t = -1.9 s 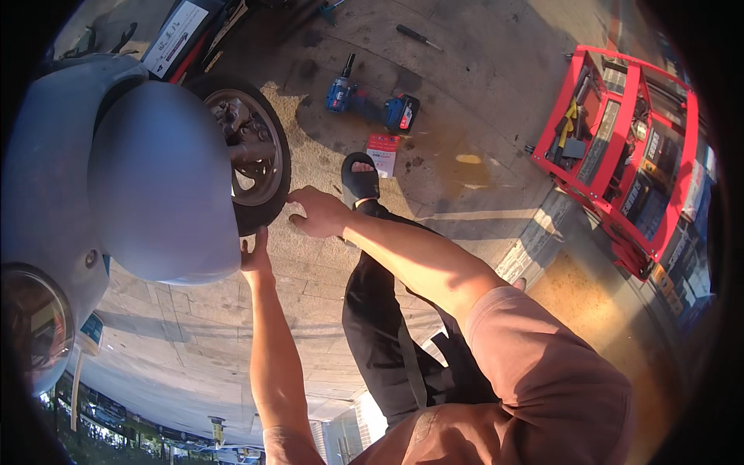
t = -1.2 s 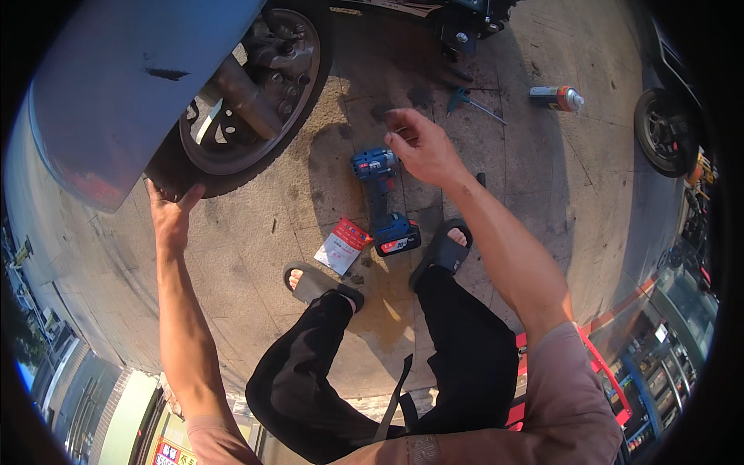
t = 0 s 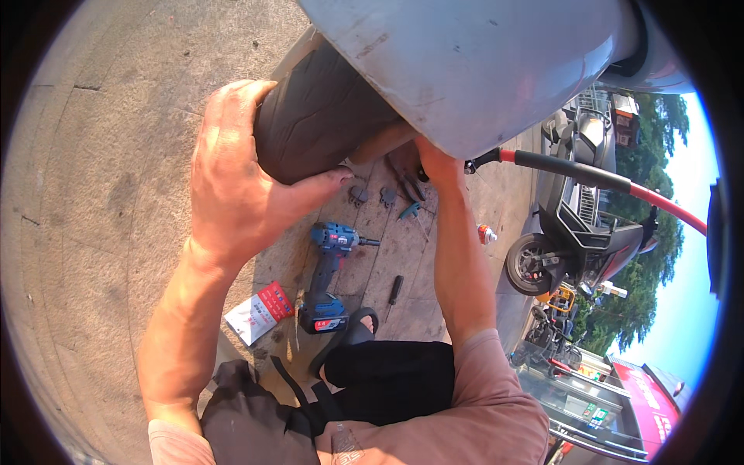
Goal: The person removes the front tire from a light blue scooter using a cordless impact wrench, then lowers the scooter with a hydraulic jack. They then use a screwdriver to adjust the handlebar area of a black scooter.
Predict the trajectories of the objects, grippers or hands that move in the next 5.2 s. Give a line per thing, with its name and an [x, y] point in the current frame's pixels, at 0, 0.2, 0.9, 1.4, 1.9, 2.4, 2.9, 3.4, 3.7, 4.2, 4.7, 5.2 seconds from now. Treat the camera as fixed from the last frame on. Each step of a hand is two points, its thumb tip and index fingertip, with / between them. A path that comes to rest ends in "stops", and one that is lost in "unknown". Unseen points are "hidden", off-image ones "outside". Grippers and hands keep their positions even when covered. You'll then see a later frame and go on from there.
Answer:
light blue scooter's front wheel: [325, 116] [321, 117] [320, 126] [328, 122] [330, 118] [335, 100] [341, 106] [347, 117] [345, 122] [345, 124] [281, 123] [277, 125]
left hand: [320, 177]/[278, 94] [325, 182]/[283, 87] [272, 210]/[236, 150] [267, 204]/[240, 163] [291, 195]/[246, 129] [302, 175]/[265, 97] [300, 183]/[257, 102] [278, 210]/[232, 146] [262, 214]/[228, 163] [259, 199]/[243, 166] [238, 202]/[209, 155] [224, 197]/[192, 144]
right hand: [417, 126]/[424, 113] [416, 133]/[423, 119] [417, 131]/[418, 119] [419, 133]/[430, 115] [422, 135]/[439, 113] [423, 134]/[440, 111] [421, 131]/[441, 108] [424, 130]/[442, 106] [420, 131]/[441, 105] [419, 132]/[439, 106] [402, 125]/[439, 92] [393, 124]/[431, 87]

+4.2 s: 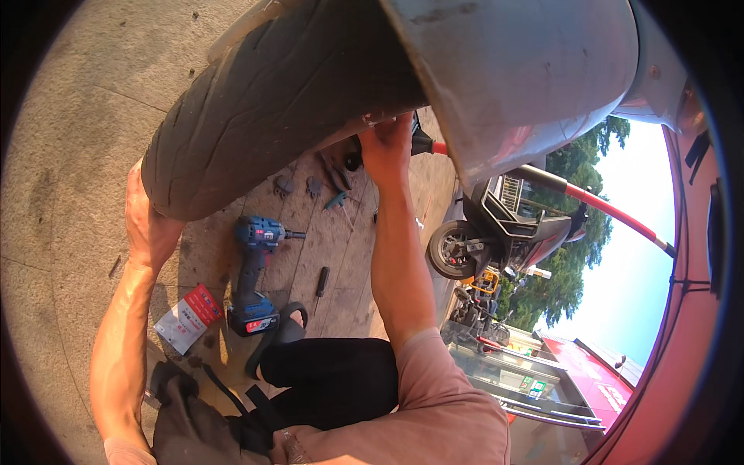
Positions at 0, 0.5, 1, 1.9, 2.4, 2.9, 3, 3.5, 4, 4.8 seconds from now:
light blue scooter's front wheel: [279, 110] [211, 108] [207, 110] [315, 160] [308, 101] [314, 107] [311, 106] [325, 148] [296, 154] [262, 154]
left hand: [181, 194]/[165, 157] [160, 203]/[129, 148] [145, 201]/[110, 137] [288, 231]/[265, 153] [303, 256]/[285, 174] [304, 258]/[292, 177] [302, 257]/[290, 174] [298, 246]/[283, 159] [269, 237]/[257, 141] [234, 229]/[230, 117]
right hand: [357, 122]/[382, 97] [341, 114]/[385, 82] [333, 113]/[378, 77] [331, 152]/[328, 134] [320, 255]/[318, 210] [326, 255]/[327, 248] [326, 255]/[326, 246] [309, 249]/[309, 202] [294, 298]/[286, 249] [300, 304]/[289, 261]

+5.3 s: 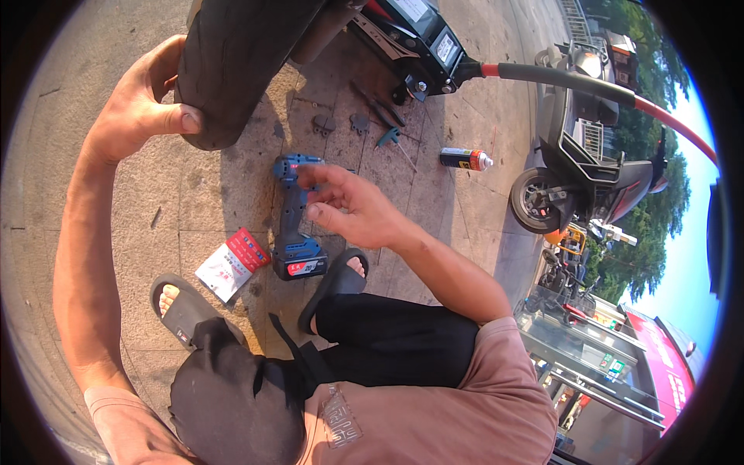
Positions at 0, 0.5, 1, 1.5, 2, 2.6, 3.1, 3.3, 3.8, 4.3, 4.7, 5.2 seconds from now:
light blue scooter's front wheel: [238, 64] [224, 46] [242, 23] [219, 39] [225, 37] [197, 45] [183, 46] [177, 54] [157, 67] hidden hidden hidden
left hand: [199, 128]/[213, 43] [160, 113]/[171, 41] [151, 90]/[111, 34] [104, 107]/[88, 64] [102, 80]/[71, 42] [96, 58]/[71, 60] [113, 52]/[74, 53] [110, 61]/[73, 56] [101, 77]/[91, 48] unknown
right hand: [312, 214]/[304, 173] [302, 215]/[293, 170] [334, 182]/[333, 156] [332, 193]/[334, 169] [333, 255]/[331, 246] [513, 289]/[503, 269] [424, 207]/[402, 202] [431, 197]/[411, 191] [472, 141]/[443, 132] [440, 22]/[447, 13] [411, 19]/[422, 6] [413, 21]/[422, 7]

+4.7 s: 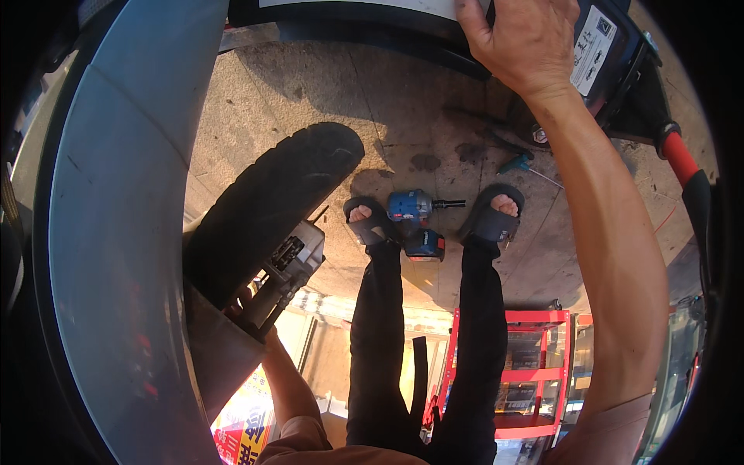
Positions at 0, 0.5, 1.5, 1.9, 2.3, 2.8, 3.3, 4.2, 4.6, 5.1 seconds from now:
right hand: outside outside outside [497, 0]/outside [499, 1]/outside outside outside stops

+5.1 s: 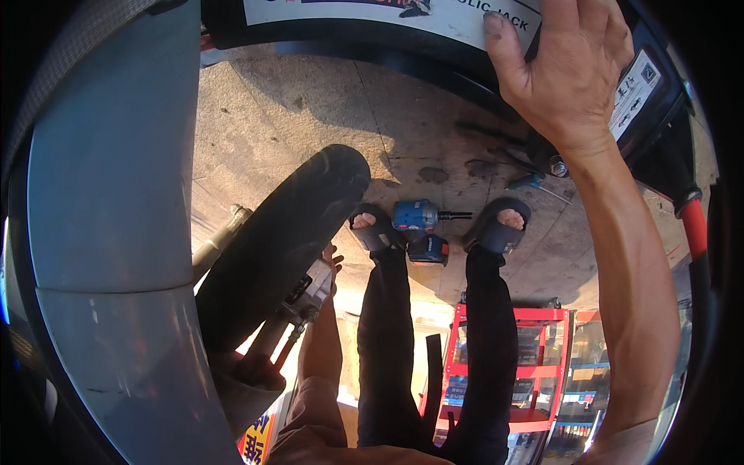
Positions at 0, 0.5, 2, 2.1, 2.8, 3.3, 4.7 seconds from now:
dark metal pliers: [494, 142] [494, 142] [494, 142] [494, 142] [494, 142] [494, 142] [539, 180]
left hand: [325, 245]/[324, 242] [318, 259]/[318, 254] [335, 276]/[332, 272] [334, 277]/[331, 273] [323, 336]/[319, 321] [431, 328]/[432, 307] [417, 349]/[423, 333]

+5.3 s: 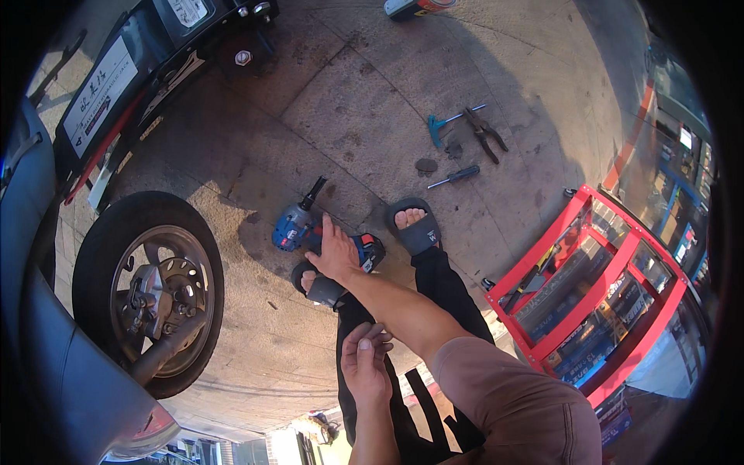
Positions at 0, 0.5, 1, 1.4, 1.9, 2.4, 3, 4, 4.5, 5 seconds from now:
blue cordless impact wrench: [314, 235] [408, 206] [486, 209] [507, 218] stops
left hand: [365, 340]/[366, 325] [369, 342]/[369, 335] [375, 329]/[368, 323] [528, 258]/[498, 229] unknown
right hand: [315, 252]/[329, 214] [400, 238]/[427, 202] [475, 217]/[493, 202] [517, 224]/[502, 224] [579, 289]/[567, 286] [684, 161]/[675, 159] unknown

